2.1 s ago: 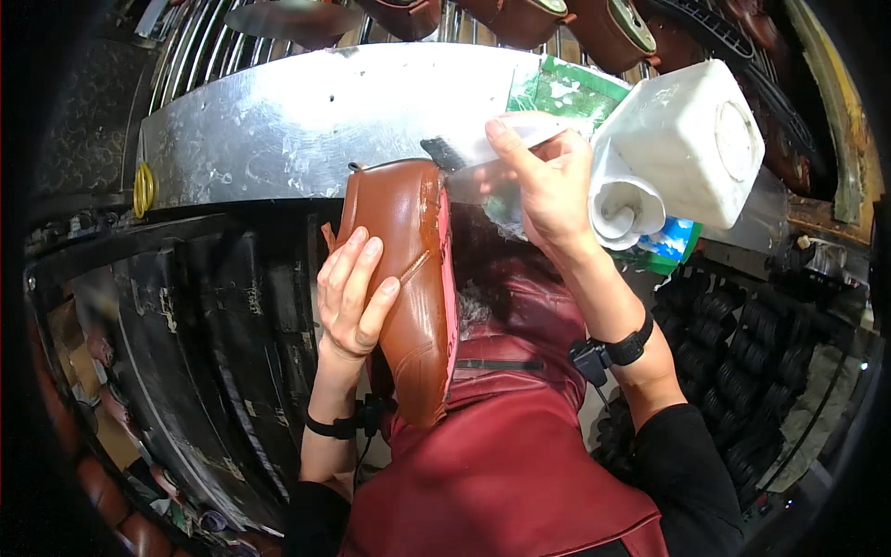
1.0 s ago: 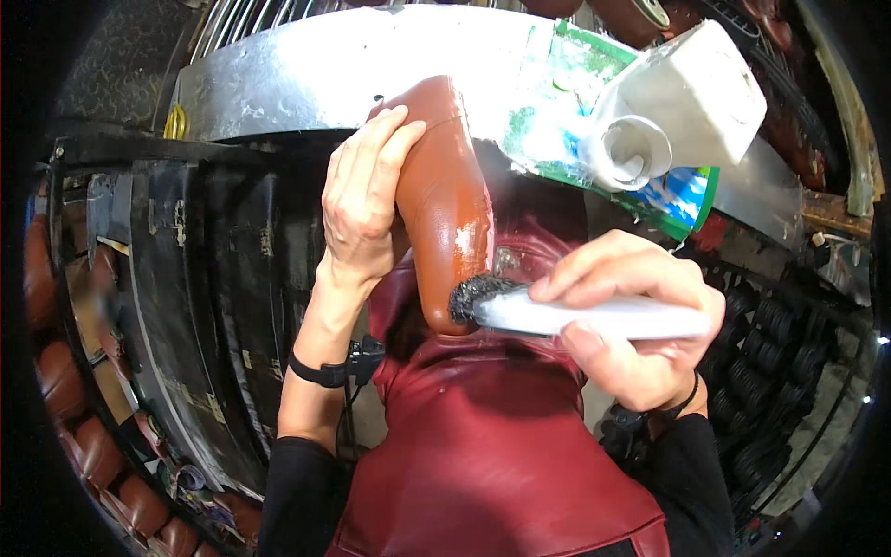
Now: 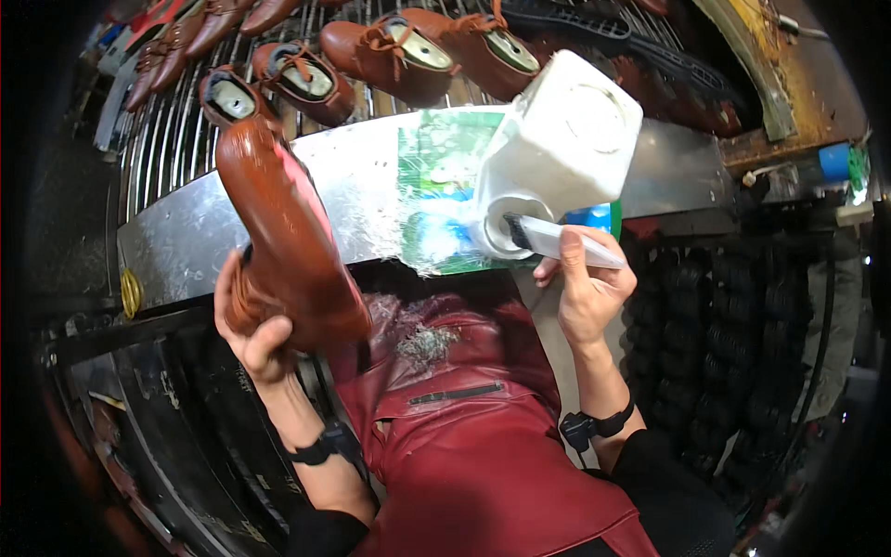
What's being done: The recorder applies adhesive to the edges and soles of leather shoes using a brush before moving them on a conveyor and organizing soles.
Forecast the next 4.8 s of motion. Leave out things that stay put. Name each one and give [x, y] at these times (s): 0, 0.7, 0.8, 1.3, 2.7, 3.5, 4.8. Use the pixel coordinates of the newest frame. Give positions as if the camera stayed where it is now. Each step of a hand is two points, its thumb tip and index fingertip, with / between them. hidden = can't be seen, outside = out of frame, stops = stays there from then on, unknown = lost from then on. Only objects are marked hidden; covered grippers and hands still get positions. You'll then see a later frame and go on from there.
white-handled glue brush: [560, 241] [499, 308] [483, 355] [478, 392] [492, 249] [466, 261] [419, 286]
brown leather shoe: [290, 244] [385, 335] [379, 328] [361, 319] [218, 143] [225, 119] [225, 119]
left hand: [285, 315]/[244, 246] [350, 373]/[349, 312] [335, 356]/[342, 300] [310, 314]/[330, 292] [192, 106]/[174, 116] outside [343, 336]/[340, 338]
right hand: [561, 233]/[556, 230] [517, 296]/[505, 300] [488, 354]/[483, 349] [473, 400]/[474, 382] [520, 224]/[509, 236] [487, 249]/[469, 245] [420, 274]/[415, 266]

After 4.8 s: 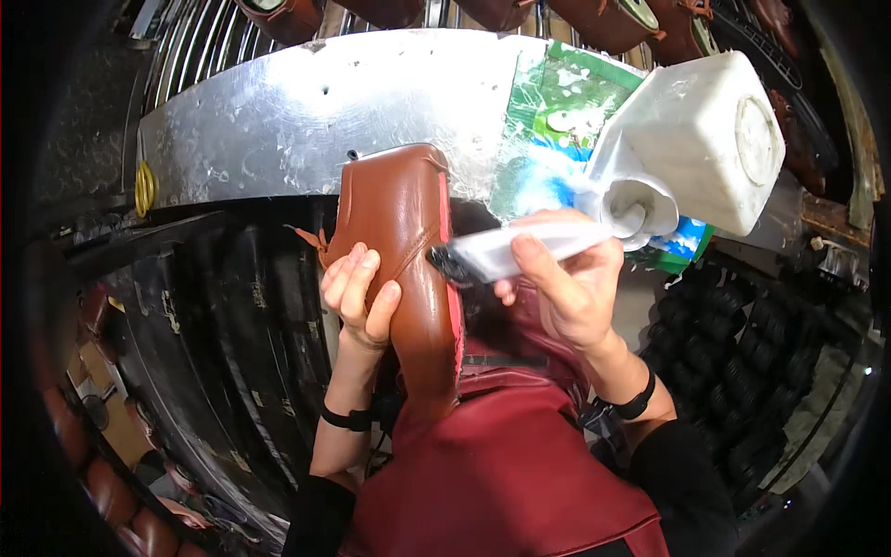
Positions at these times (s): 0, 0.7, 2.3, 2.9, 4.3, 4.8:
white-handled glue brush: [515, 251] [514, 432] [664, 248] [625, 236] [666, 380] [530, 225]
brown leather shoe: [404, 265] [407, 265] [389, 187] [446, 289] [377, 212] [301, 169]
left hand: [393, 276]/[393, 283] [405, 261]/[392, 250] [353, 245]/[329, 163] [395, 349]/[390, 269] [327, 276]/[372, 235] [243, 166]/[237, 128]
right hand: [523, 238]/[514, 224] [512, 435]/[506, 427] [663, 239]/[661, 227] [665, 217]/[642, 227] [655, 430]/[633, 288] [567, 221]/[539, 214]

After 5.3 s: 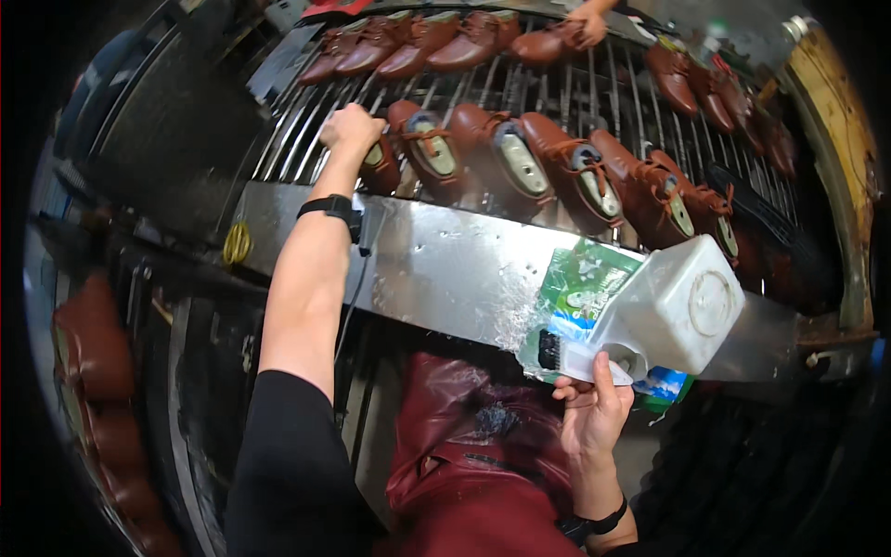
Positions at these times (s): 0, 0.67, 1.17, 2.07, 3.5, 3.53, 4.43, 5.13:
white-handled glue brush: [581, 361] [615, 402] [629, 392] [528, 326] [547, 484] [548, 479] [622, 379] [539, 452]
brown leather shoe: [377, 163] [404, 161] stops
brown leather shoe: [92, 338] [114, 330] [278, 387] [450, 385] [474, 378] [473, 373] [470, 366] [467, 392]
left hand: [377, 124]/[357, 119] [105, 271]/[100, 281] [267, 404]/[232, 383] [439, 383]/[438, 381] [443, 351]/[457, 320] [443, 348]/[456, 315] [438, 397]/[433, 340] [431, 397]/[451, 364]
right hand: [605, 356]/[589, 357] [643, 395]/[626, 392] [625, 388]/[633, 381] [529, 321]/[526, 318] [536, 505]/[544, 477] [539, 502]/[548, 472] [632, 370]/[622, 371] [538, 456]/[537, 446]

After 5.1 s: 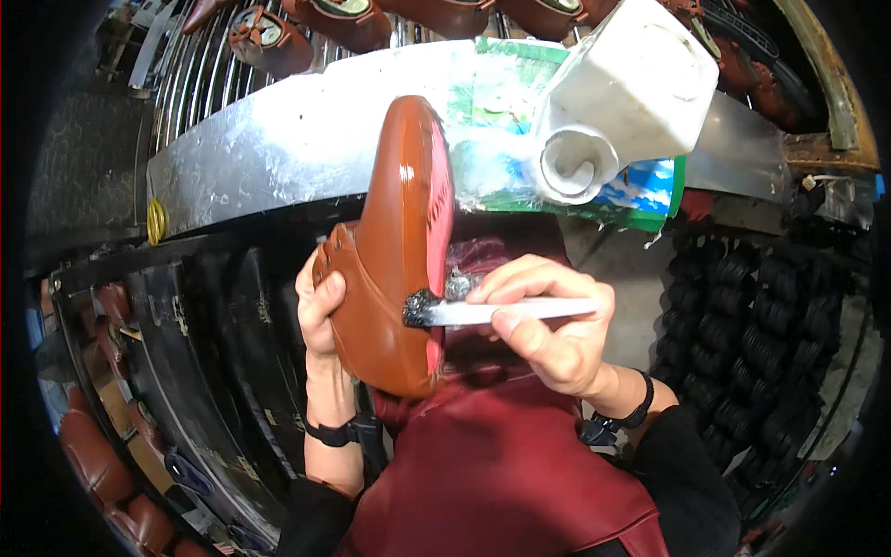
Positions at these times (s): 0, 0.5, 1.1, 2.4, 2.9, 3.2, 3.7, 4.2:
white-handled glue brush: [498, 311] [502, 359] [522, 267] [539, 195] [616, 219] [595, 189] [539, 206] [450, 121]
brown leather shoe: [393, 258] [377, 245] [370, 234] [231, 60] stops
brown leather shoe: hidden hidden hidden hidden [95, 467] [169, 383] [387, 247] [381, 258]
left hand: [340, 277]/[363, 229] [315, 238]/[337, 213] [373, 294]/[349, 248] unknown
right hand: [499, 317]/[495, 303] [492, 372]/[495, 348] [525, 279]/[489, 245] [562, 180]/[551, 188] [623, 214]/[614, 200] [586, 187]/[595, 173] [560, 185]/[545, 180] [452, 111]/[447, 118]

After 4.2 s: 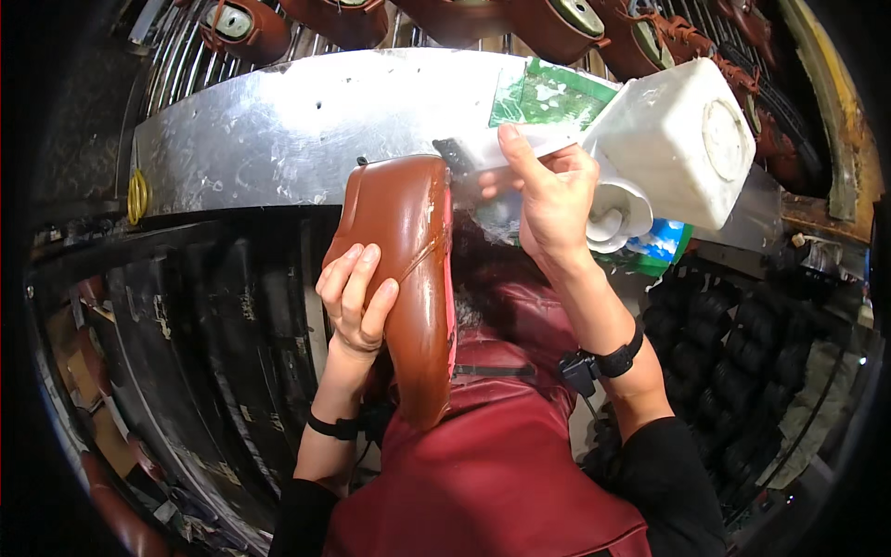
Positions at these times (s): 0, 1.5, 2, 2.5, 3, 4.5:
white-handled glue brush: [504, 146] [648, 363] [653, 236] [631, 239] [546, 362] [539, 320]
brown leather shoe: [401, 278] [431, 203] [369, 87] [439, 285] [427, 300] [412, 270]
left hand: [390, 284]/[391, 282] [403, 204]/[395, 106] [340, 181]/[310, 107] [388, 335]/[379, 273] [360, 300]/[380, 253] [347, 262]/[375, 241]
right hand: [511, 137]/[500, 141] [627, 413]/[655, 350] [657, 227]/[650, 220] [668, 224]/[638, 230] [555, 364]/[542, 355] [582, 293]/[569, 304]

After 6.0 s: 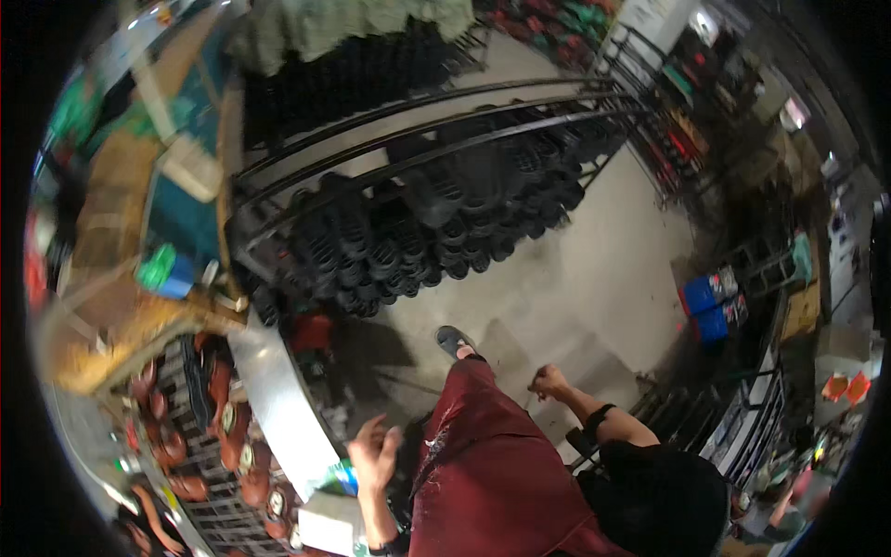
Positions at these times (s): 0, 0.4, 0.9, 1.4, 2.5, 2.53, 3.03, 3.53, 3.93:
black rubber sole: hidden [540, 138] [532, 150] [515, 266] [272, 437] [281, 439] [241, 459] stops
black rubber sole: hidden hidden hidden [539, 237] [216, 396] [216, 396] [218, 386] [220, 425] [220, 425]
black rubber sole: hidden hidden hidden [530, 271] [284, 432] [291, 435] [250, 436] [274, 432] [271, 446]
black rubber sole: hidden hidden hidden [551, 272] hidden hidden [257, 399] [255, 370] [247, 353]
left hand: [395, 434]/[385, 422] [548, 184]/[536, 169] [532, 182]/[514, 183] [517, 299]/[513, 300] [311, 442]/[295, 457] [323, 449]/[302, 464] [244, 448]/[255, 468] [278, 443]/[276, 469] [290, 462]/[290, 480]
right hand: [529, 382]/[535, 385] [551, 185]/[532, 195] [549, 200]/[543, 188] [554, 302]/[561, 305] [275, 418]/[254, 406] [270, 416]/[244, 399] [258, 387]/[235, 358] [254, 387]/[239, 341] [273, 367]/[271, 354]

